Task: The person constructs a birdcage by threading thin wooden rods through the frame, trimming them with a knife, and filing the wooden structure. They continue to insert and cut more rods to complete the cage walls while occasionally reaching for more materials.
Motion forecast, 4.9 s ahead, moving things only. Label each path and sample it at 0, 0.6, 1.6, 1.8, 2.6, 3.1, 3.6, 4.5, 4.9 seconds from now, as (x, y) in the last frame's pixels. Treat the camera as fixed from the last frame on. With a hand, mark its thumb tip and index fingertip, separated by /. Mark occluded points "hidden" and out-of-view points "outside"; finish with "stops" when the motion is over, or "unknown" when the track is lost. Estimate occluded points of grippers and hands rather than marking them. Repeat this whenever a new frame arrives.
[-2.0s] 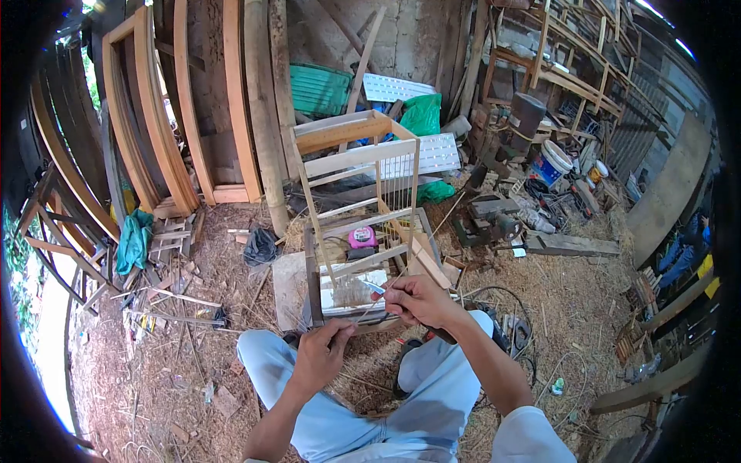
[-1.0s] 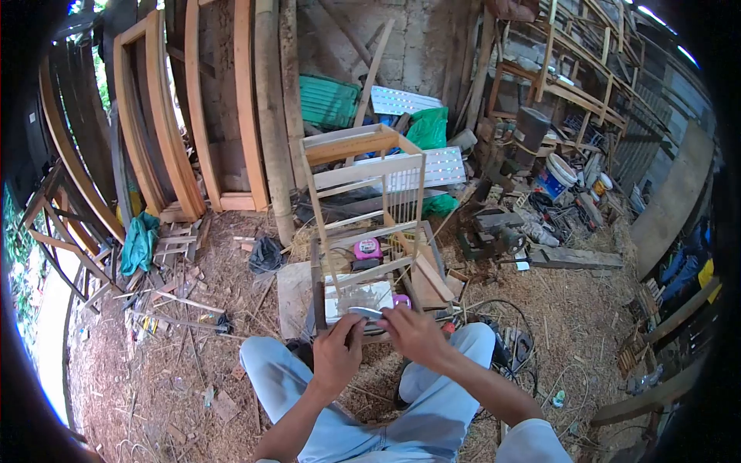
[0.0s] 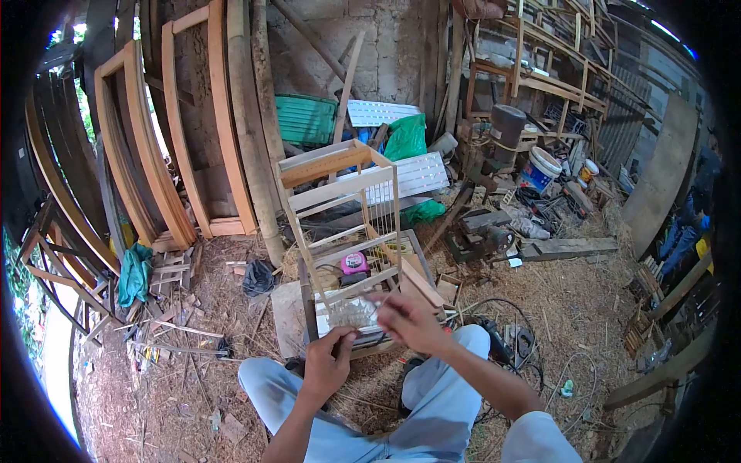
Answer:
knife with dark handle: (401, 318) (399, 325) (494, 261) (439, 293) (406, 317) (417, 313) (406, 318) (403, 315) (387, 333)
thin wooden rod: (368, 321) (405, 292) (326, 346) (354, 335) (376, 316) (355, 326) (376, 321) (354, 344) (359, 332)
left hand: (351, 335)/(352, 332) (357, 341)/(362, 343) (280, 363)/(285, 362) (318, 345)/(322, 343) (342, 350)/(345, 343) (324, 336)/(326, 328) (327, 352)/(337, 342) (328, 344)/(330, 339) (346, 340)/(347, 332)
right hand: (385, 302)/(378, 297) (385, 314)/(373, 322) (483, 240)/(472, 245) (433, 273)/(419, 268) (377, 306)/(375, 315) (402, 292)/(390, 282) (387, 305)/(383, 314) (393, 288)/(377, 291) (369, 308)/(361, 318)

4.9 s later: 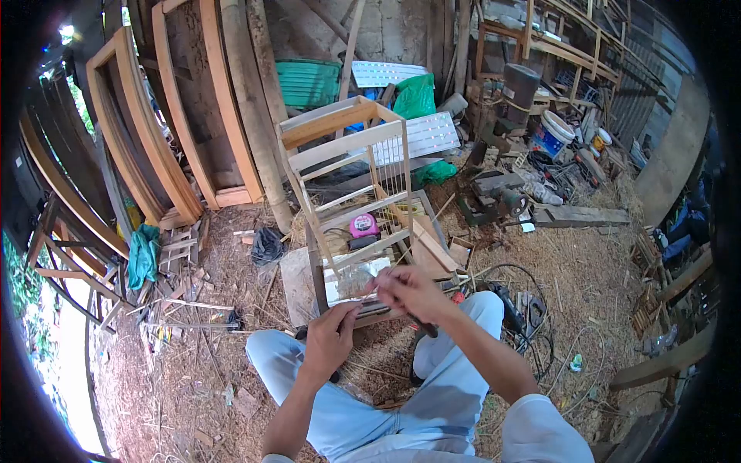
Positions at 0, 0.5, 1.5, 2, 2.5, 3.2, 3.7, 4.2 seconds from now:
knife with dark handle: (398, 301) (413, 295) (413, 290) (409, 307) (472, 251) (420, 297) (424, 297) (439, 279)
thin wooden rod: (368, 301) (377, 295) (369, 304) (374, 312) (365, 319) (376, 309) (375, 309) (336, 306)
left hand: (354, 309)/(356, 301) (348, 321)/(354, 311) (341, 316)/(342, 311) (364, 320)/(365, 315) (340, 340)/(343, 336) (350, 327)/(351, 323) (351, 326)/(354, 320) (316, 314)/(317, 311)
right hand: (378, 275)/(370, 286) (394, 273)/(384, 282) (400, 261)/(382, 257) (386, 290)/(376, 296) (467, 228)/(458, 232) (399, 276)/(390, 286) (405, 271)/(398, 282) (420, 260)/(415, 261)

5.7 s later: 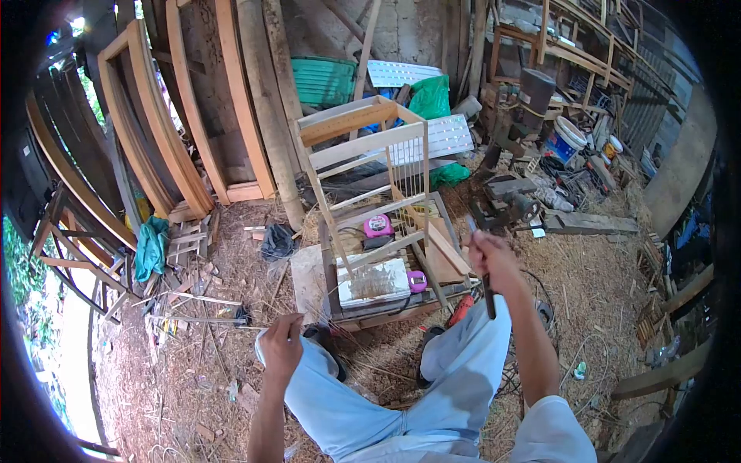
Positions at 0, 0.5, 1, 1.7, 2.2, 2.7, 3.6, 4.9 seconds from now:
knife with dark handle: (482, 266) (430, 293) (484, 265) (446, 284) (445, 276) (432, 278) (410, 291) (432, 278)
thin wooden rod: (278, 329) (357, 312) (327, 325) (360, 319) (278, 328) (324, 324) (344, 308) (360, 309)
left hand: (296, 319)/(298, 317) (349, 315)/(350, 311) (334, 322)/(335, 318) (345, 328)/(349, 323) (310, 322)/(310, 318) (321, 328)/(322, 325) (353, 307)/(352, 300) (366, 310)/(370, 306)
right hand: (479, 227)/(466, 243) (416, 263)/(402, 270) (481, 230)/(466, 237) (434, 259)/(423, 268) (441, 236)/(422, 245) (422, 245)/(405, 254) (397, 263)/(381, 271) (415, 251)/(399, 263)

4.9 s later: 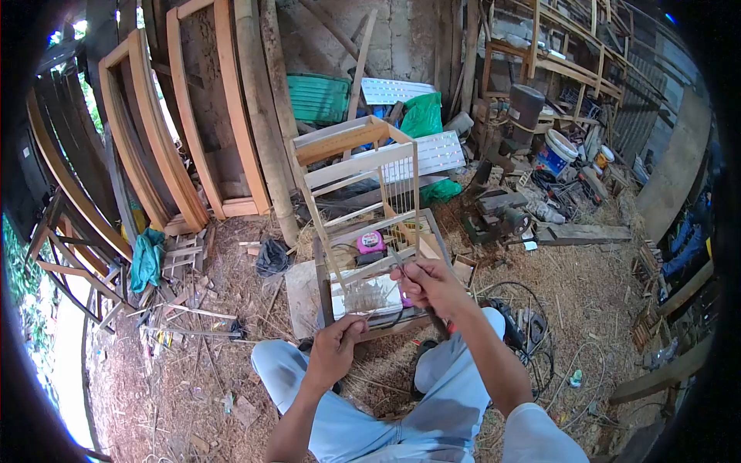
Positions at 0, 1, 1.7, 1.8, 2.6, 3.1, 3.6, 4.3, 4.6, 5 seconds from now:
knife with dark handle: (421, 292) (408, 301) (396, 319) (394, 315) (421, 287) (402, 300) (392, 282) (437, 249) (434, 252) (430, 251)
thin wooden rod: (353, 322) (358, 326) (345, 330) (345, 331) (322, 319) (320, 284) (344, 265) (325, 178) (319, 167) (327, 166)
left hand: (358, 322)/(363, 319) (367, 323)/(370, 326) (365, 317)/(370, 325) (364, 316)/(370, 324) (354, 323)/(356, 319) (294, 279)/(296, 271) (362, 265)/(360, 257) (367, 210)/(366, 209) stops
right hand: (405, 266)/(390, 278) (394, 282)/(387, 292) (378, 299)/(369, 311) (378, 296)/(372, 309) (409, 253)/(401, 259) (387, 307)/(385, 306) (368, 274)/(365, 270) (423, 234)/(422, 227) (420, 239)/(419, 232) (418, 239)/(416, 235)

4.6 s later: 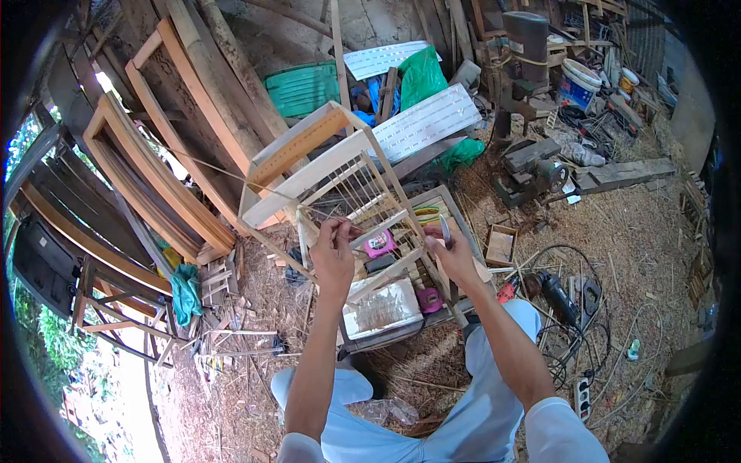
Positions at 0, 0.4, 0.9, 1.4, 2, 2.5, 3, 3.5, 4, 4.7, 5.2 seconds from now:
knife with dark handle: (448, 248) (443, 248) (444, 250) (452, 252) (451, 249) (454, 257) (392, 340) (401, 334) (399, 344) (396, 346) (390, 337)
thin wooden rod: (272, 191) (280, 188) (311, 192) (336, 128) (343, 124) (316, 311) (326, 344) (302, 350) (302, 349) (298, 353) (300, 362)
wooden birdcage frame: (339, 199) (338, 200) (346, 198) (357, 197) (355, 197) (364, 197) (369, 205) stops
left hand: (346, 222)/(346, 221) (347, 221)/(347, 220) (365, 224)/(364, 221) (389, 237)/(388, 231) (386, 238)/(386, 234) (349, 309)/(347, 299) (354, 338)/(354, 334) (337, 330)/(334, 326) (348, 330)/(344, 325) (352, 333)/(348, 329) (353, 336)/(349, 333)
right hand: (427, 236)/(426, 227) (425, 237)/(423, 230) (430, 239)/(424, 235) (437, 245)/(431, 242) (437, 243)/(431, 241) (451, 243)/(446, 222) (374, 335)/(378, 333) (394, 327)/(390, 325) (389, 343)/(394, 334) (396, 350)/(398, 338) (390, 346)/(392, 336)

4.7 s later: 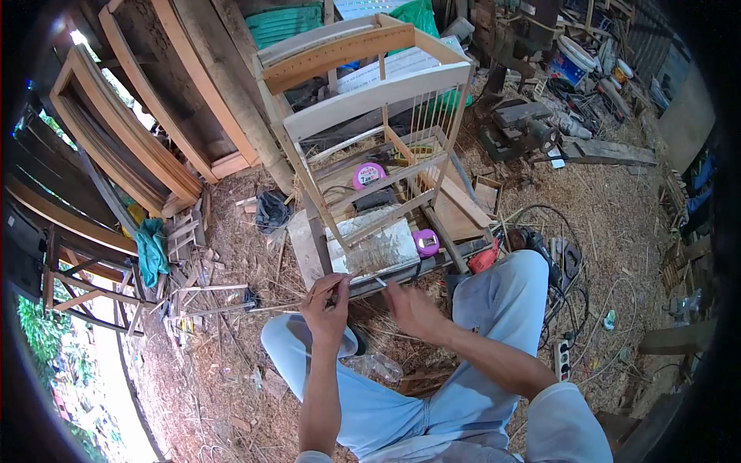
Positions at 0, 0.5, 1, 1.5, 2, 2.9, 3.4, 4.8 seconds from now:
knife with dark handle: (391, 294) (383, 284) (384, 302) (394, 293) (405, 291) (384, 292) (388, 287) (404, 286)

